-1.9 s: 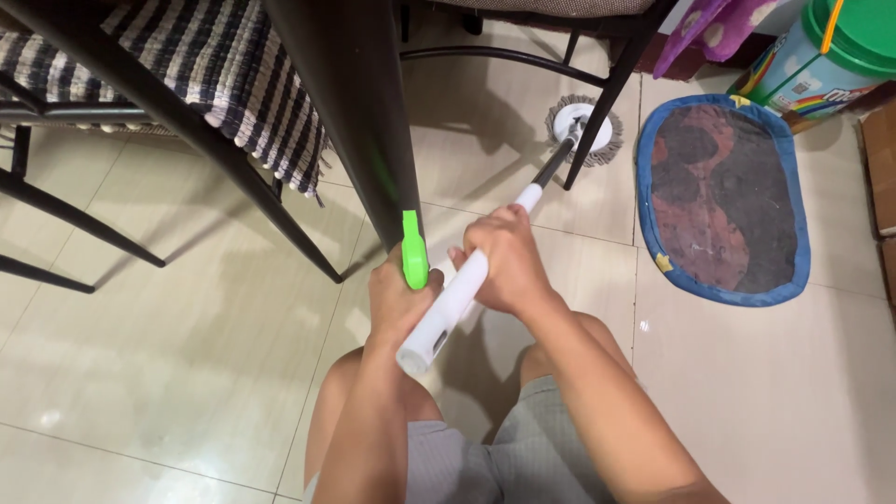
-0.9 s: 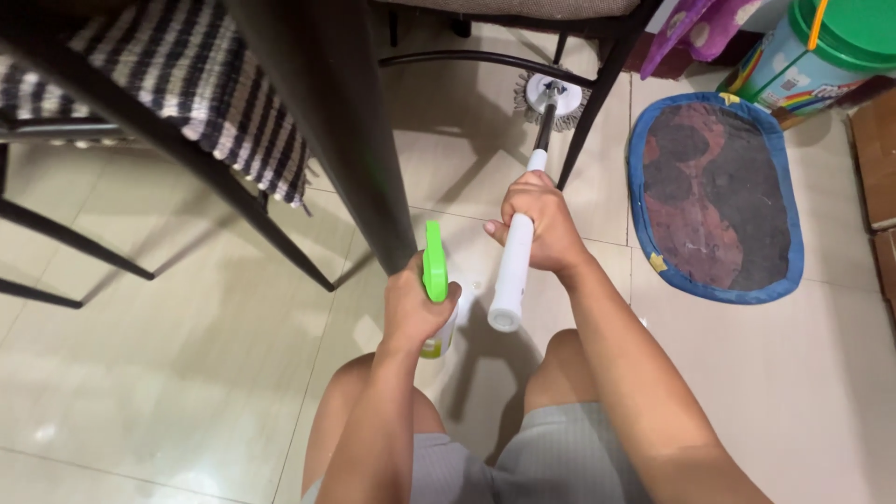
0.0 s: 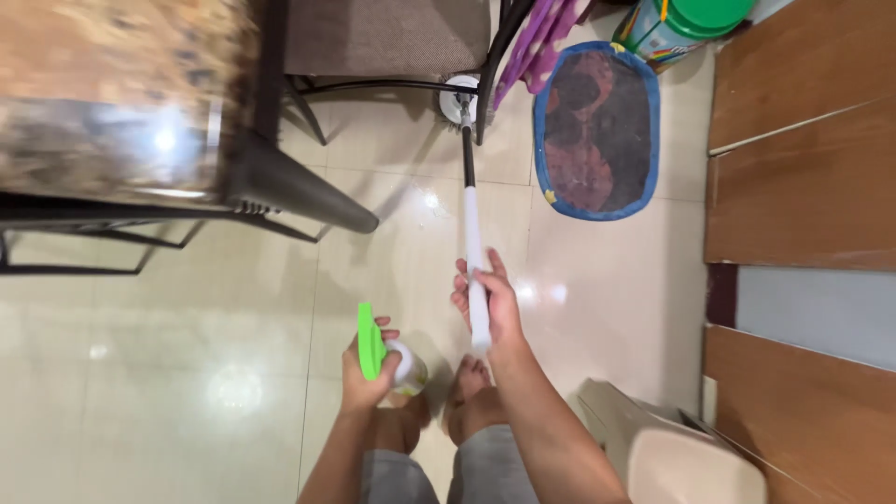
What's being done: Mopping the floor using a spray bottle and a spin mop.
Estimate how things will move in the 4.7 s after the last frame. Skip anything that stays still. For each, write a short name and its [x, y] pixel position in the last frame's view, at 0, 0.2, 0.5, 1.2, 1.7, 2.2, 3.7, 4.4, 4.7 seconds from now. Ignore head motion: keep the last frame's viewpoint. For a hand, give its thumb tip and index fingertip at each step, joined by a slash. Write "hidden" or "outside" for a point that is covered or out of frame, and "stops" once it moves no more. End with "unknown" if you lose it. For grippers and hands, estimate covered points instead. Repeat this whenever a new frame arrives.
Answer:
white spray bottle with green trigger: [393, 360] [386, 392] [368, 413] [257, 340] [262, 328] [258, 376] [305, 401] [295, 405] [313, 388]
spin mop with white and black handle: [470, 196] [476, 204] [496, 225] [395, 105] [406, 211] [382, 127] [368, 106] [372, 146] [369, 115]
left hand: [393, 354]/[386, 323] [386, 386]/[380, 339] [375, 398]/[369, 325] [288, 326]/[303, 268] [293, 309]/[314, 263] [289, 355]/[300, 307] [322, 374]/[310, 325] [308, 377]/[297, 330] [333, 354]/[317, 313]
right hand: [476, 279]/[476, 246] [486, 304]/[486, 278] [544, 323]/[542, 291] [427, 190]/[424, 189] [459, 326]/[472, 302] [420, 227]/[427, 194] [414, 155]/[419, 160] [421, 214]/[427, 212] [425, 186]/[428, 176]

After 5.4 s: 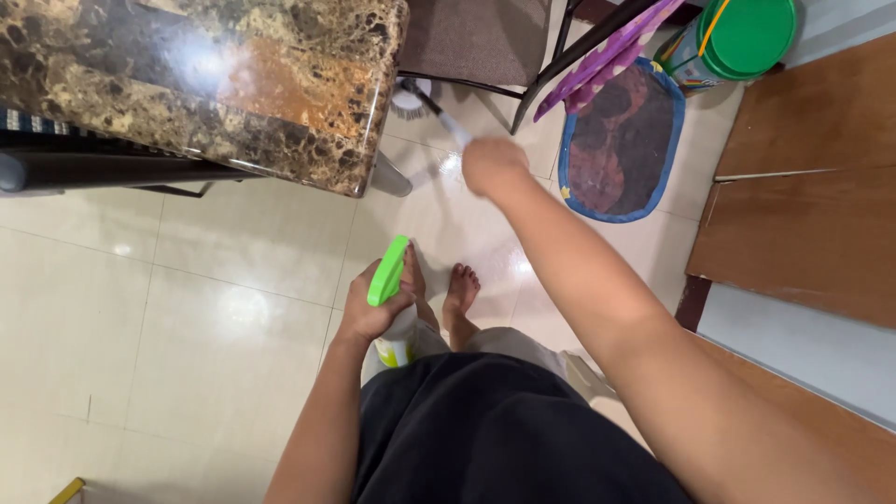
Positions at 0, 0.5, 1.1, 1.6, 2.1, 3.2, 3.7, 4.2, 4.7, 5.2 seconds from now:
white spray bottle with green trigger: [393, 312] [390, 311] [413, 294] [401, 297] [391, 315] [386, 310] [386, 309] [394, 311] [392, 310] [409, 293]
spin mop with white and black handle: [449, 125] [495, 223] [474, 189] [489, 192] [457, 149] [445, 117] [463, 162] [460, 147] [444, 125] [517, 213]
left hand: [411, 297]/[403, 268] [405, 296]/[398, 265] [433, 278]/[428, 250] [420, 280]/[412, 255] [410, 300]/[403, 275] [398, 286]/[391, 264] [396, 285]/[393, 276] [409, 288]/[400, 267] [405, 289]/[398, 265] [429, 273]/[423, 257]
right hand: [482, 171]/[481, 159] [565, 301]/[547, 270] [535, 255]/[523, 230] [525, 260]/[526, 244] [474, 223]/[484, 194] [476, 205]/[467, 167] [502, 255]/[492, 225] [488, 233]/[490, 204] [467, 211]/[462, 181] [563, 305]/[552, 271]

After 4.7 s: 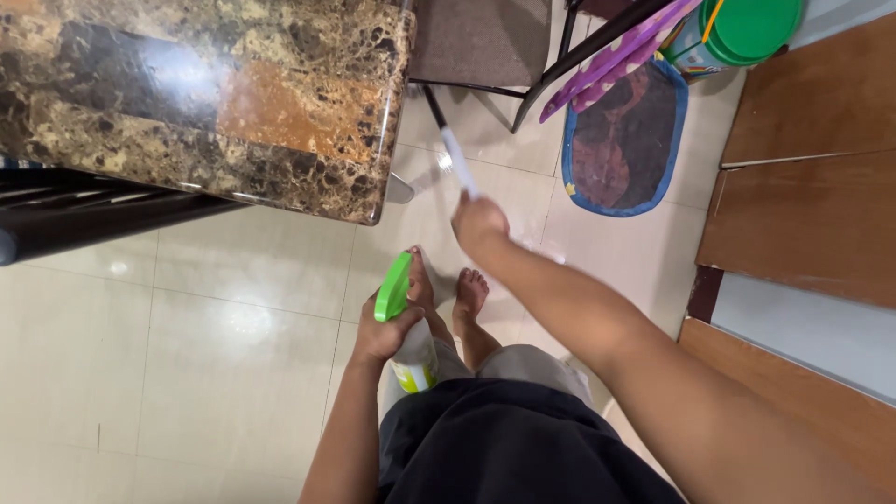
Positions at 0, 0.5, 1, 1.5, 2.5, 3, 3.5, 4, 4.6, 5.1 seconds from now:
white spray bottle with green trigger: [407, 335] [426, 318] [438, 320] [457, 309] [449, 320] [465, 304] [458, 300] [463, 297] [452, 314] [461, 295]
spin mop with white and black handle: [448, 136] [531, 225] [520, 129] [568, 252] [605, 133] [610, 206] [617, 111] [609, 193] [614, 120] [611, 243]
left hand: [420, 312]/[410, 286] [446, 297]/[438, 279] [459, 303]/[454, 280] [481, 291]/[474, 265] [476, 305]/[468, 273] [491, 283]/[481, 259] [483, 279]/[470, 253] [489, 275]/[475, 251] [474, 293]/[462, 258] [486, 271]/[477, 243]
right hand: [477, 223]/[470, 192] [585, 319]/[570, 283] [535, 197]/[535, 190] [618, 352]/[601, 315] [614, 196]/[617, 196] [633, 304]/[627, 267] [628, 174]/[630, 167] [641, 285]/[635, 259] [629, 191]/[628, 174] [650, 336]/[640, 300]

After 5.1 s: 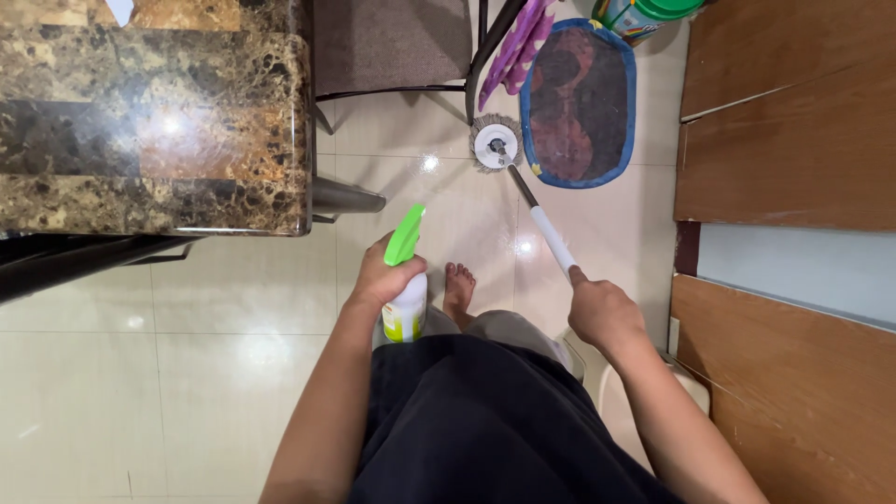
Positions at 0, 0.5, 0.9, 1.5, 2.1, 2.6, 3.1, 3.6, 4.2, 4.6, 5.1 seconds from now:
white spray bottle with green trigger: [405, 287] [408, 297] [413, 290] [400, 301] [411, 289] [378, 308] [391, 293] [388, 318] [387, 308] [377, 322] [382, 305]
spin mop with white and black handle: [539, 214] [533, 110] [543, 218] [528, 95] [529, 240] [435, 124] [496, 225] [417, 153] [490, 220] [418, 175] [444, 191]
left hand: [423, 261]/[413, 237] [426, 273]/[417, 254] [432, 264]/[423, 245] [417, 278]/[412, 263] [430, 264]/[420, 246] [393, 285]/[379, 259] [405, 269]/[397, 248] [402, 294]/[387, 267] [399, 284]/[388, 262] [388, 299]/[378, 274] [392, 282]/[384, 259]
right hand: [587, 295]/[577, 263] [563, 181]/[562, 155] [586, 304]/[580, 272] [548, 165]/[551, 144] [603, 332]/[587, 293] [463, 184]/[467, 177] [580, 308]/[554, 278] [463, 210]/[462, 198] [589, 291]/[569, 258] [484, 225]/[479, 213] [530, 254]/[509, 225]

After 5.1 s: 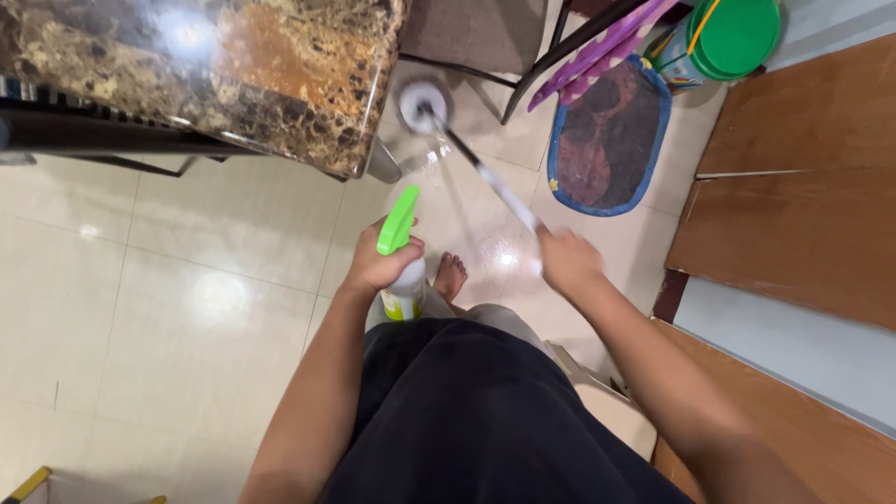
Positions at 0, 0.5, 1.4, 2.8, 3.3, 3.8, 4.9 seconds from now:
white spray bottle with green trigger: [402, 267] [407, 266] [411, 281] [392, 284] [371, 279] [372, 272] [398, 270]
spin mop with white and black handle: [486, 174] [462, 149] [450, 96] [470, 181] [483, 97] [467, 147] [498, 137]
left hand: [419, 247]/[414, 223] [426, 244]/[420, 226] [429, 261]/[422, 235] [412, 258]/[408, 240] [392, 256]/[387, 234] [395, 251]/[390, 236] [420, 248]/[414, 233]
right hand: [553, 256]/[539, 223] [530, 210]/[518, 195] [481, 152]/[482, 151] [475, 281]/[486, 269] [465, 162]/[465, 174] [441, 227]/[438, 239] [487, 213]/[487, 223]

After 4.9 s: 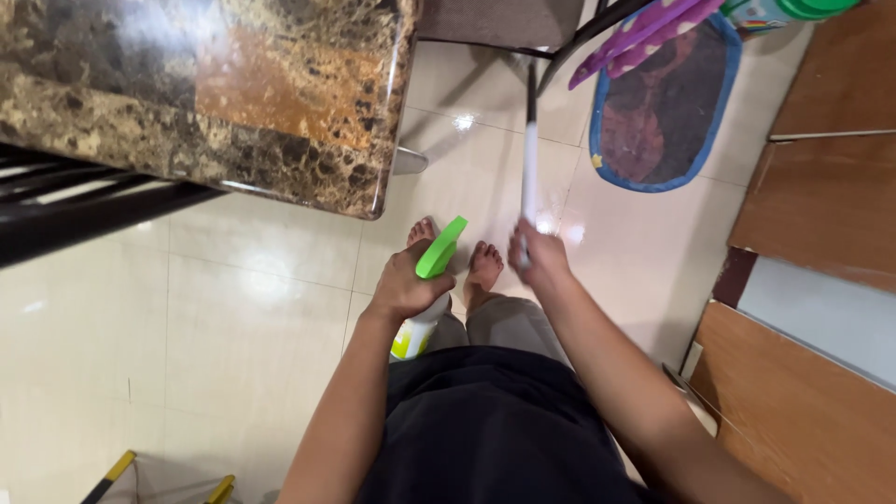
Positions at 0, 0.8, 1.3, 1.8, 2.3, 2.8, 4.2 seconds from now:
white spray bottle with green trigger: [426, 301] [436, 316] [430, 328] [433, 317] [428, 316] [422, 322] [447, 306]
spin mop with white and black handle: [531, 132] [523, 199] [526, 121] [511, 136] [502, 196] [476, 96] [588, 244]
left hand: [448, 277]/[441, 257] [456, 294]/[447, 271] [450, 303]/[442, 281] [452, 291]/[444, 270] [447, 289]/[436, 267] [439, 295]/[431, 267] [471, 283]/[457, 249]
right hand: [521, 219]/[521, 230] [535, 295]/[534, 306] [521, 212]/[520, 223] [524, 225]/[524, 235] [530, 299]/[537, 315] [486, 188]/[493, 207] [659, 332]/[650, 353]

